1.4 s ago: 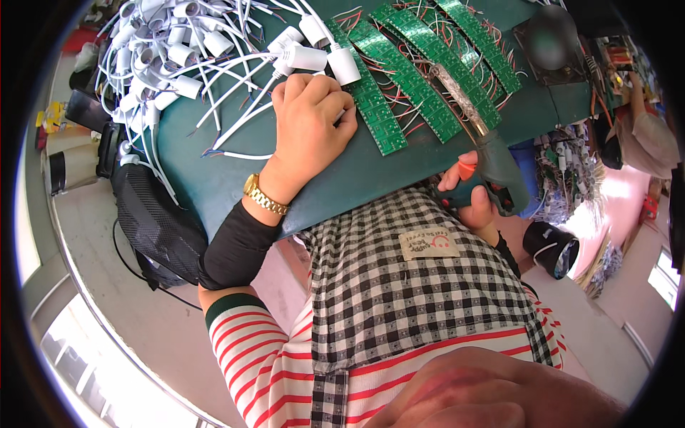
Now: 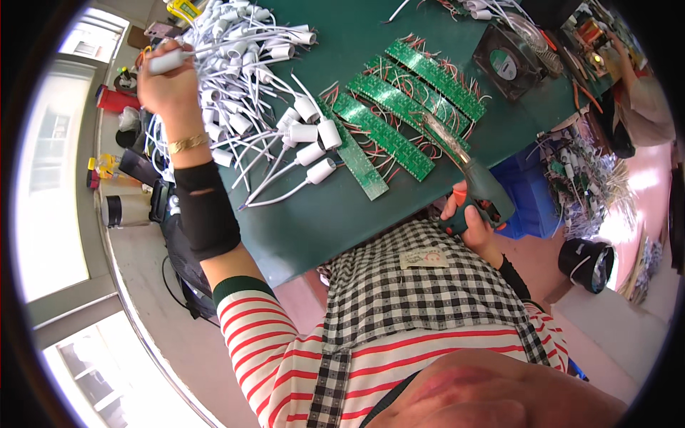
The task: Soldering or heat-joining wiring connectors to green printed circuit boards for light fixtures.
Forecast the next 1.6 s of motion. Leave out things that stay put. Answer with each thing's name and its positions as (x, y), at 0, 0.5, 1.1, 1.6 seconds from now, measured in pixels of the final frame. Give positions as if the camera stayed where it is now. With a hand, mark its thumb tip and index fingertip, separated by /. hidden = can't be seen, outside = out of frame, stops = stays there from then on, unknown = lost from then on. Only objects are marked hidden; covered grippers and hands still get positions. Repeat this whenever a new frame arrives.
green soldering gun with orange trigger: (478, 181) (479, 171) (470, 183) (450, 202)
white lamp socket with wire: (167, 61) (336, 191) (341, 181) (344, 175)
left hand: (155, 51)/(163, 46) (356, 193)/(347, 186) (349, 187)/(350, 180) (355, 171)/(352, 169)
right hand: (468, 207)/(458, 185) (469, 202)/(456, 177) (459, 213)/(447, 186) (447, 235)/(436, 210)

